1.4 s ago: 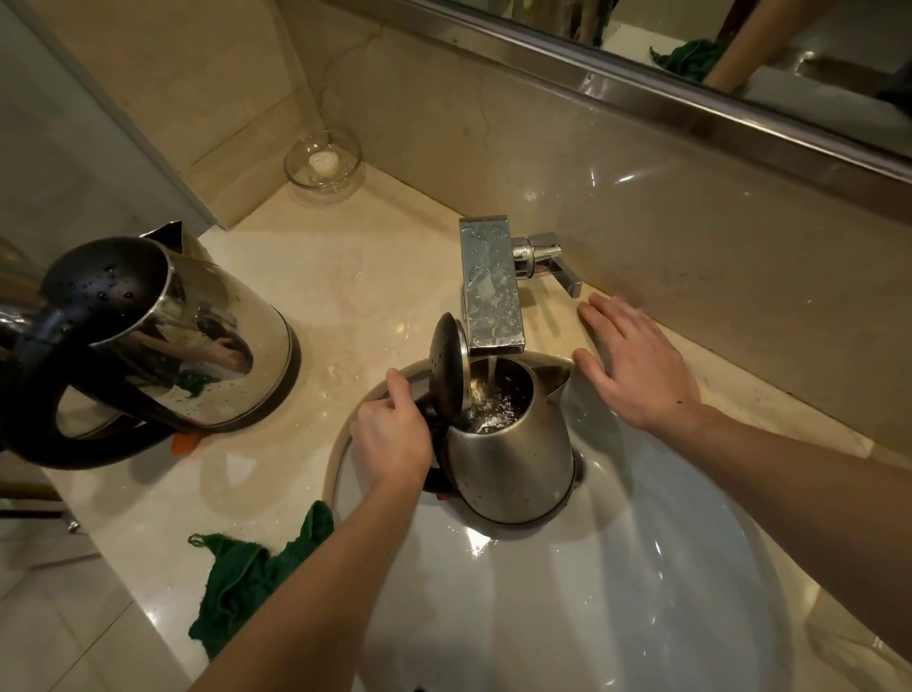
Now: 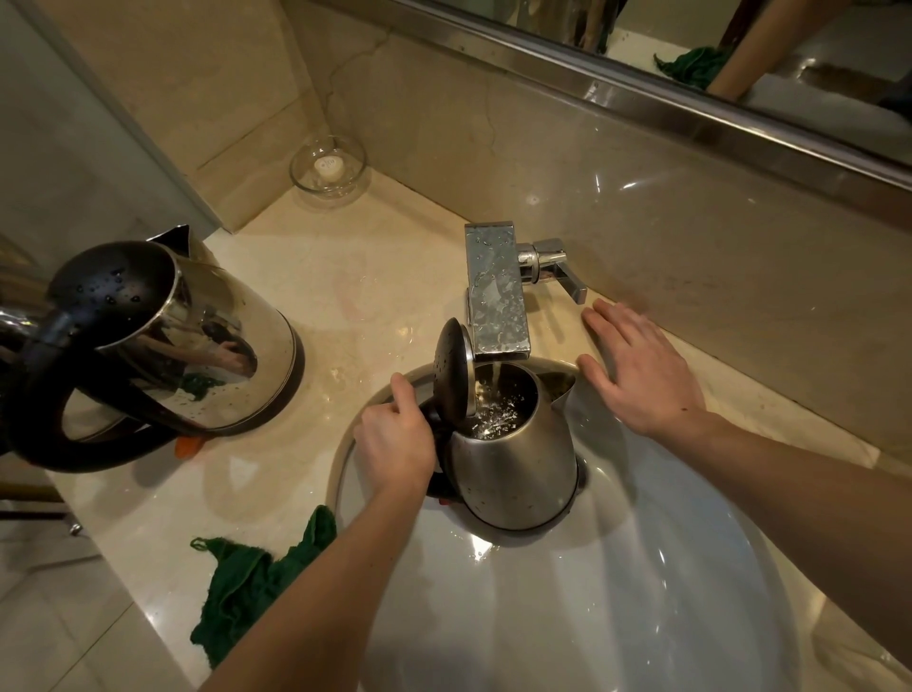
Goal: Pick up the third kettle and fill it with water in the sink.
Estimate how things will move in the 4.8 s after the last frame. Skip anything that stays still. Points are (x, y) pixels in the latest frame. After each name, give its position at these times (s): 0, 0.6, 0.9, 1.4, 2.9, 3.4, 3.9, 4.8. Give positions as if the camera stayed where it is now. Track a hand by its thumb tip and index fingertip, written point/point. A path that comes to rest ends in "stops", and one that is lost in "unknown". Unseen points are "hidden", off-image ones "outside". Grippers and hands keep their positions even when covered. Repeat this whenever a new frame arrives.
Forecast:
right hand: (582, 351)/(588, 305) (581, 351)/(588, 306) (582, 352)/(588, 307) (581, 351)/(588, 307) (582, 349)/(589, 305) (592, 325)/(594, 299) (580, 303)/(581, 269) (558, 362)/(575, 344)

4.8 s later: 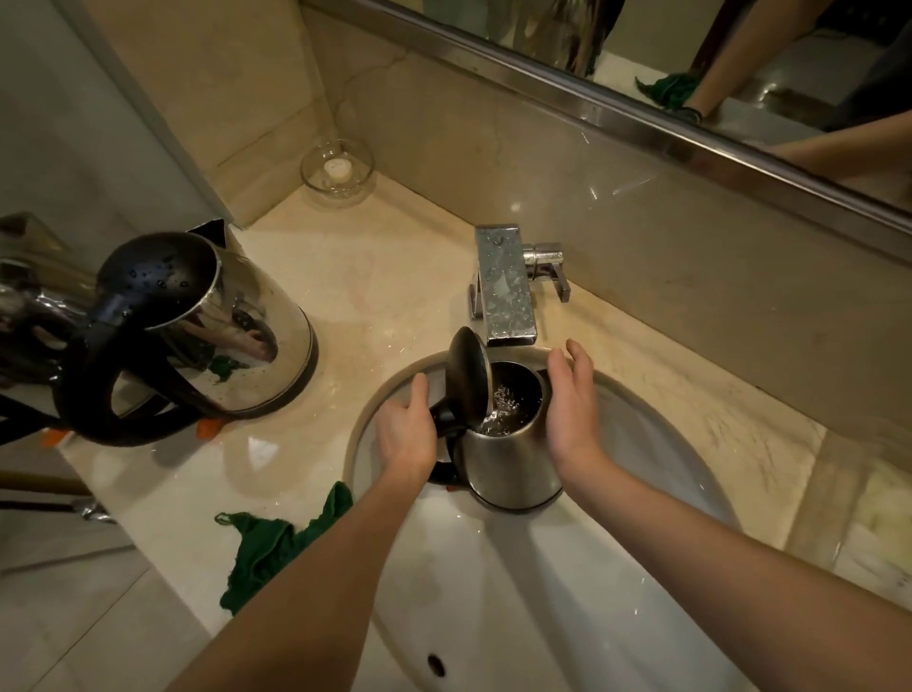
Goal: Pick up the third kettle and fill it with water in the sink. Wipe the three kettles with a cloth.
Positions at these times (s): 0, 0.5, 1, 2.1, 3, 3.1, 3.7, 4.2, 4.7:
brushed steel kettle with black lid: (506, 435) (478, 474) (256, 593) outside outside outside (32, 598) (51, 571) (90, 548)
green cloth: (268, 546) (268, 546) (268, 546) (268, 546) (293, 633) (298, 634) (233, 601) (204, 610) (190, 610)
left hand: (416, 374)/(437, 419) (393, 381)/(420, 423) (162, 415)/(170, 499) outside outside outside outside outside/(27, 575) (4, 495)/(60, 541)
right hand: (558, 349)/(570, 335) (562, 356)/(573, 344) (279, 319)/(435, 297) (258, 435)/(326, 429) (354, 553)/(328, 567) (377, 573)/(329, 586) (296, 554)/(247, 571) (194, 535)/(224, 504) (193, 530)/(200, 495)

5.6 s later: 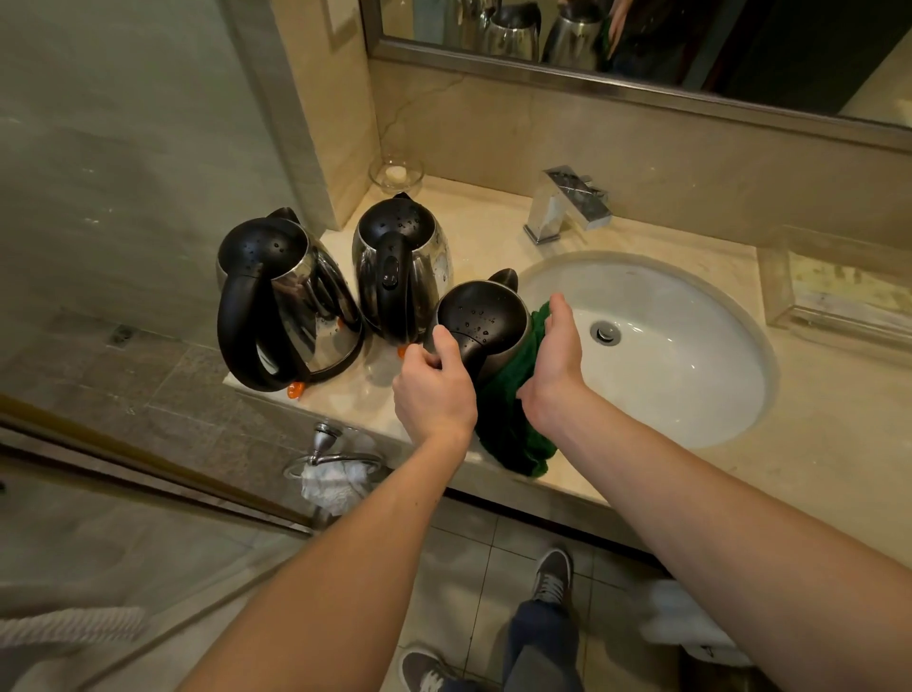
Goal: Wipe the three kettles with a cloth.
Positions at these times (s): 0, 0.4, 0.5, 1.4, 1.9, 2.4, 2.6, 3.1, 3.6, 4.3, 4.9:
green cloth: (509, 407) (511, 416) (511, 414) (529, 395) (531, 404) (539, 390) (536, 395) (533, 394) (530, 402) (512, 397) (524, 383)
left hand: (432, 325)/(446, 369) (434, 326)/(448, 370) (434, 325)/(448, 370) (427, 323)/(444, 369) (412, 312)/(440, 357) (421, 298)/(434, 356) (419, 296)/(429, 355) (405, 295)/(426, 354) (394, 296)/(422, 352) (399, 292)/(418, 348) (398, 295)/(416, 347)
right hand: (552, 303)/(527, 321) (554, 315)/(520, 341) (554, 310)/(521, 333) (555, 269)/(531, 302) (551, 295)/(523, 328) (565, 269)/(527, 303) (558, 280)/(519, 311) (565, 267)/(515, 307) (553, 297)/(522, 327) (549, 270)/(501, 306) (534, 254)/(489, 299)

